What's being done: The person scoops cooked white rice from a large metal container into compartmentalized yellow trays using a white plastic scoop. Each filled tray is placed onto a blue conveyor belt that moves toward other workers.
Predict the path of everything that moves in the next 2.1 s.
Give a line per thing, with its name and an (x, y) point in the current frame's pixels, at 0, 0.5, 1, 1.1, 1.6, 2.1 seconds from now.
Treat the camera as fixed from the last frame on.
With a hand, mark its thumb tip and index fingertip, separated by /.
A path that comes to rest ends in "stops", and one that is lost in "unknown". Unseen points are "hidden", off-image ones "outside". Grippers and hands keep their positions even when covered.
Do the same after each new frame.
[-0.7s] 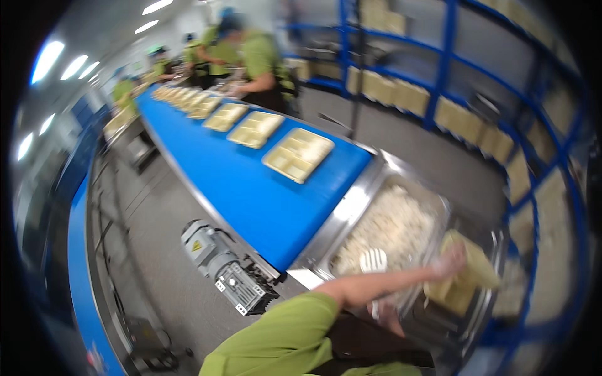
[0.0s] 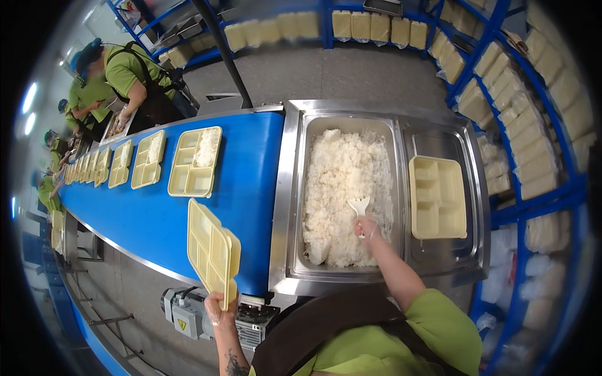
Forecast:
yellow compartment tray: (213, 252) (270, 235) (324, 212) (326, 209) (304, 225) (293, 226)
white plastic rice scoop: (359, 208) (364, 196) (356, 186) (344, 188) (327, 200) (323, 212)
left hand: (220, 293)/(219, 274) (251, 263)/(257, 247) (319, 233)/(306, 206) (321, 231)/(310, 205) (288, 254)/(294, 228) (271, 258)/(283, 238)
right hand: (359, 218)/(357, 219) (364, 209)/(360, 202) (366, 217)/(367, 197) (363, 219)/(361, 197) (348, 225)/(340, 222) (348, 232)/(342, 222)

